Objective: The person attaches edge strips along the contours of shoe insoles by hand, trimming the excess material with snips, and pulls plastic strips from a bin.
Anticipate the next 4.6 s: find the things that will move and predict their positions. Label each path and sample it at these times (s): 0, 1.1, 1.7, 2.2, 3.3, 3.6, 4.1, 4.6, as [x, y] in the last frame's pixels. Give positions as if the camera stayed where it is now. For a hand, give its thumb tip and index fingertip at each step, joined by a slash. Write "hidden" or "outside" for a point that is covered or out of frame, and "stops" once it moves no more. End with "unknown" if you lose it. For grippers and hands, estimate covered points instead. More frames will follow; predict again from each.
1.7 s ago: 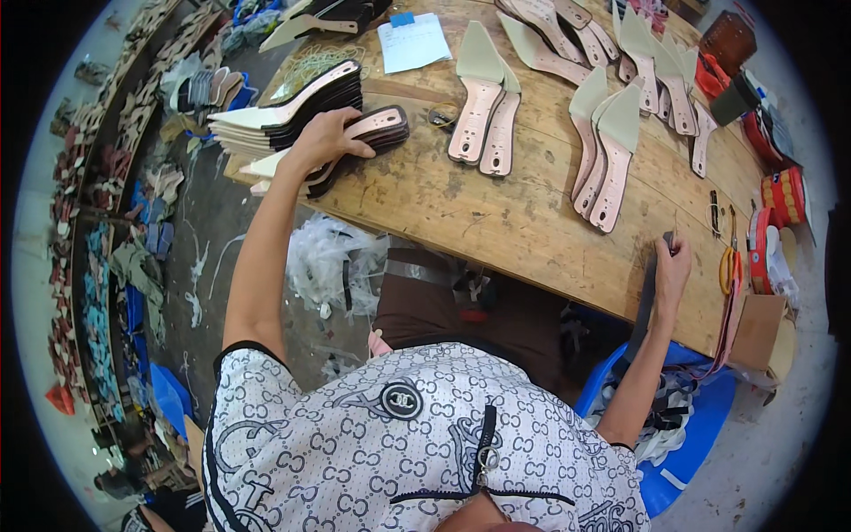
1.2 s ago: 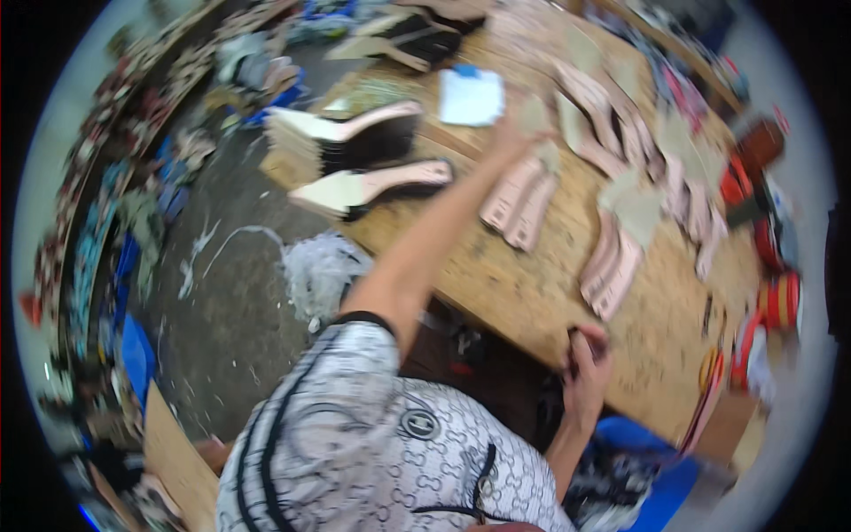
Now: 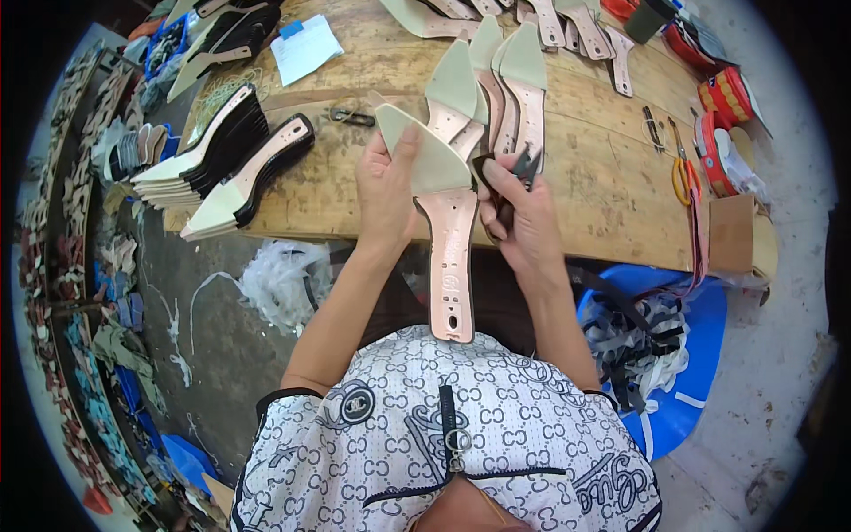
pink and cream pointed insole: [445, 213] [431, 218] [504, 208] [608, 205] stops
long black edge strip: [585, 275] [531, 209] [617, 143] [590, 138] [585, 135] stops
small black thread snips: [524, 168] hidden [540, 236] [615, 226] [616, 218] [617, 218] hidden hidden
left hand: [409, 128]/[411, 127] [407, 263]/[432, 188] [493, 278]/[483, 222] [312, 389]/[326, 399] [302, 403]/[316, 408] [300, 406]/[314, 409] [296, 413]/[309, 412] [291, 413]/[301, 411]
right hand: [504, 169]/[500, 168] [563, 191]/[552, 189] [496, 241]/[502, 208] [637, 207]/[612, 187] [634, 196]/[615, 181] stops

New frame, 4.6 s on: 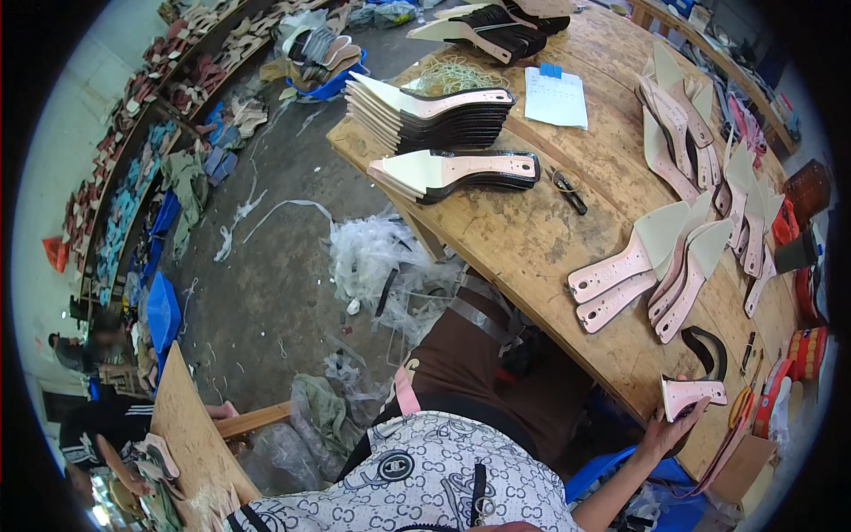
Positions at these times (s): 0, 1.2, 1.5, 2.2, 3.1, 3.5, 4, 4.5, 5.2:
pink and cream pointed insole: [683, 394] [681, 394] [682, 395] [636, 378] [620, 389] [639, 332] [616, 398] [600, 403] [601, 399]
long black edge strip: [710, 335] [710, 335] [709, 334] [717, 340] [731, 385] [740, 343] [722, 347] [713, 354] [703, 367]
small black thread snips: hidden hidden hidden [649, 395] [677, 389] [694, 406] [681, 413] [666, 421] [660, 410]
left hand: [303, 372]/[313, 376] [290, 359]/[299, 358] [286, 354]/[294, 351] [339, 347]/[346, 345] [570, 440]/[606, 386] [646, 349]/[632, 355] [576, 443]/[606, 384] [563, 420]/[607, 382] [559, 439]/[586, 401]
right hand: [709, 403]/[703, 383] [706, 403]/[701, 380] [706, 404]/[700, 381] [673, 380]/[658, 362] [712, 361]/[699, 357] [711, 386]/[696, 380] [663, 392]/[660, 390] [652, 406]/[642, 404] [643, 386]/[644, 384]

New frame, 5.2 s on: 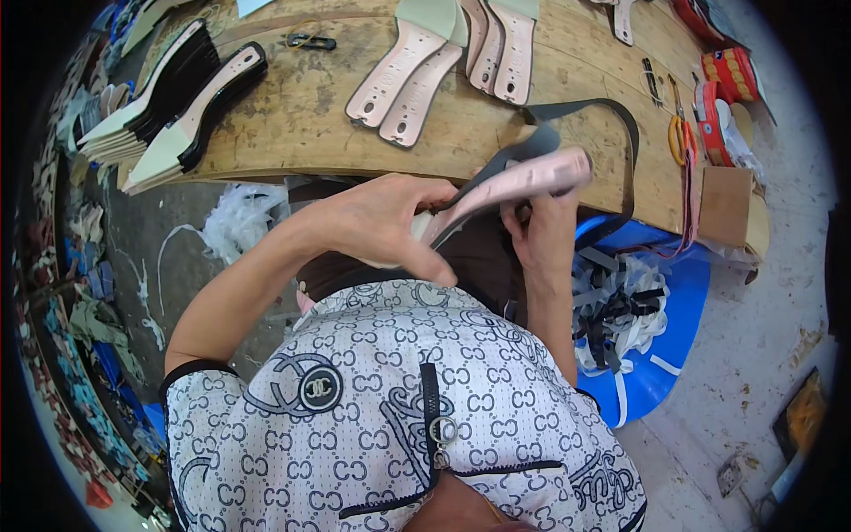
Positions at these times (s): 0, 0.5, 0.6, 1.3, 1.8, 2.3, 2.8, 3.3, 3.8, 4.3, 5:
pink and cream pointed insole: [465, 209] [461, 199] [458, 197] [454, 231] [434, 195] [413, 222] [426, 118] [483, 176] [501, 157] [532, 175] [561, 172]
long black edge strip: [578, 104] [589, 98] [591, 105] [584, 102] [601, 110] [592, 94] [629, 156] [617, 140] [585, 158] [614, 184] [648, 230]
small black thread snips: [560, 179] [545, 173] [534, 189] [584, 157] [619, 136] [605, 132] [587, 219] [580, 180] [567, 193] [555, 206] [614, 217]
left hand: [442, 284]/[456, 221] [471, 243]/[464, 205] [484, 231]/[490, 182] [488, 183]/[483, 198] [447, 230]/[446, 144] [488, 275]/[500, 187] [524, 127]/[526, 56] [509, 54]/[511, 44] [481, 83]/[494, 90] [510, 225]/[521, 155] [571, 240]/[563, 142]
right hand: [516, 164]/[518, 162] [514, 157]/[507, 140] [542, 152]/[498, 126] [591, 143]/[566, 150] [600, 104]/[567, 82] [587, 102]/[559, 104] [566, 168]/[547, 152] [560, 139]/[539, 121] [473, 211]/[529, 140] [582, 154]/[542, 140] [606, 185]/[598, 154]

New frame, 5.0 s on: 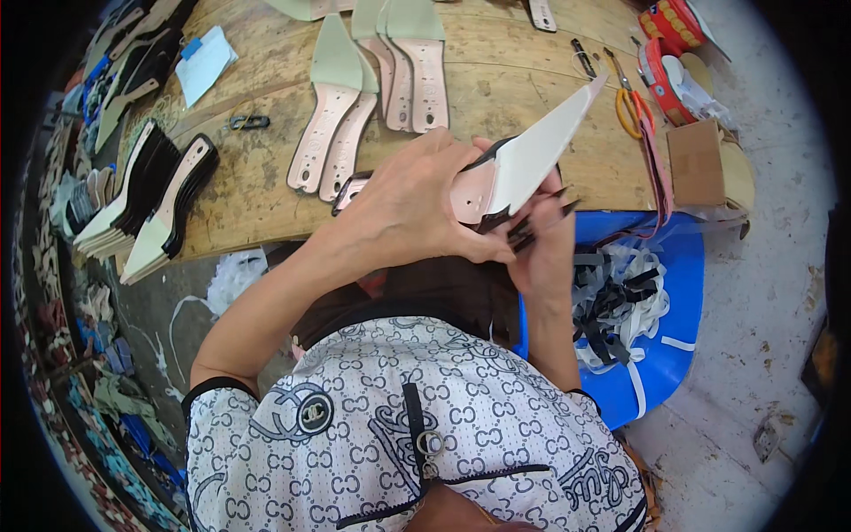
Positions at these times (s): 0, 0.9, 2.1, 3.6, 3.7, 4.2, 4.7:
pink and cream pointed insole: [476, 190] [454, 155] [416, 268] [297, 149] [303, 154] [351, 248] [360, 304]
long black edge strip: [574, 226] [498, 103] [514, 135] stops
small black thread snips: [543, 221] [542, 137] [480, 188] [351, 246] [398, 208] [457, 219] [432, 208]
left hand: [500, 255]/[476, 158] [470, 228]/[466, 115] [411, 233]/[429, 250] [252, 116]/[263, 124] [243, 119]/[253, 115] [391, 254]/[380, 212] [376, 201]/[419, 249]
right hand: [523, 190]/[513, 160] [562, 117]/[527, 121] [453, 185]/[428, 189] [331, 237]/[328, 250] [378, 205]/[366, 226] [434, 208]/[424, 201] [408, 203]/[406, 224]

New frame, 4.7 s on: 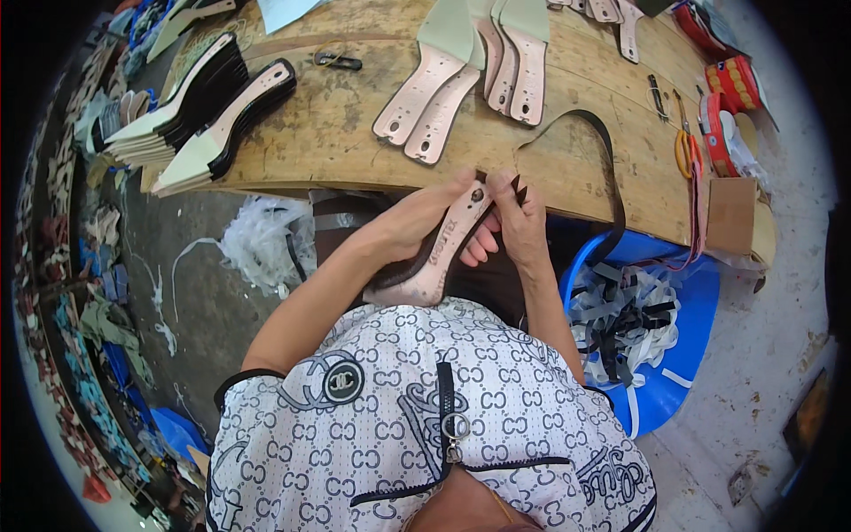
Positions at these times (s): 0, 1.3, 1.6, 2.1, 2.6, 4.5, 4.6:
pink and cream pointed insole: [432, 266] [214, 125] stops
pink and cream pointed insole: [433, 64] [433, 64] [437, 76] outside [446, 64] [466, 155] [467, 149]
long black edge strip: [608, 144] [431, 172] [515, 189] [529, 120] [497, 86] [502, 147] [503, 143]
small black thread snips: [516, 192] [457, 148] [566, 163] [561, 135] [521, 68] [532, 142] [534, 138]
left hand: [465, 171]/[492, 227] [450, 39]/[421, 10] [459, 40]/[440, 16] [419, 21]/[385, 12] [459, 9]/outside [429, 67]/[421, 74] [431, 64]/[422, 71]
right hand: [497, 181]/[485, 201] [438, 161]/[456, 163] [536, 147]/[531, 138] [531, 117]/[526, 116] [502, 68]/[498, 67] [501, 130]/[506, 139] [499, 129]/[503, 138]

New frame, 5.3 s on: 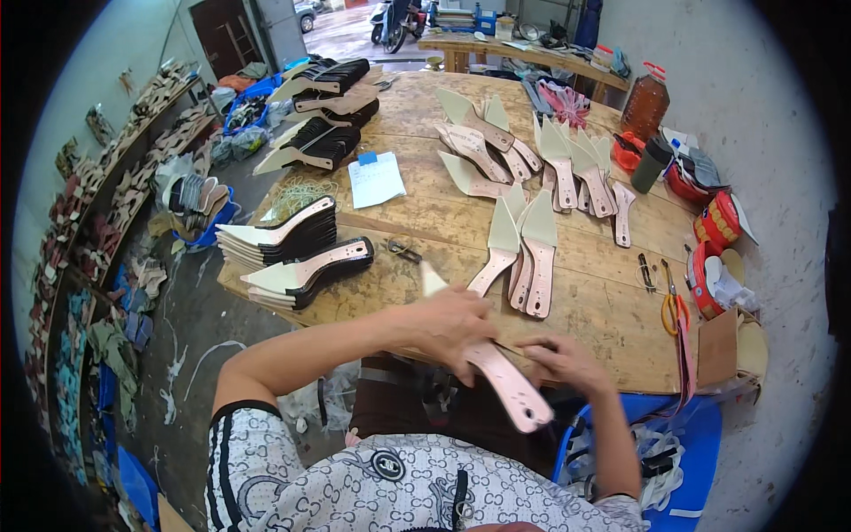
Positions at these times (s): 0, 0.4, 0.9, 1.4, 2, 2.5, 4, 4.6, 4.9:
pink and cream pointed insole: [481, 351] [456, 352] [490, 396] [489, 381] [483, 403] [481, 399] [421, 386] [456, 336] [507, 362]
long black edge strip: [521, 351] [567, 325] [567, 315] [573, 334] [556, 323] [562, 324] [576, 342] [567, 360] [584, 282]
small black thread snips: [548, 351] [652, 314] [568, 369] [554, 412] [557, 353] [571, 353] [581, 362] [556, 390] [563, 306]
left hand: [465, 377]/[499, 329] [479, 336]/[474, 348] [468, 429]/[481, 378] [480, 417]/[493, 390] [484, 431]/[505, 393] [493, 404]/[504, 370] [477, 413]/[495, 363] [516, 343]/[517, 292] [541, 281]/[534, 263]
right hand: [538, 346]/[532, 351] [642, 308]/[641, 310] [551, 363]/[537, 354] [584, 378]/[554, 371] [541, 344]/[528, 348] [566, 346]/[551, 354] [574, 340]/[557, 345] [541, 354]/[528, 349] [567, 282]/[559, 276]

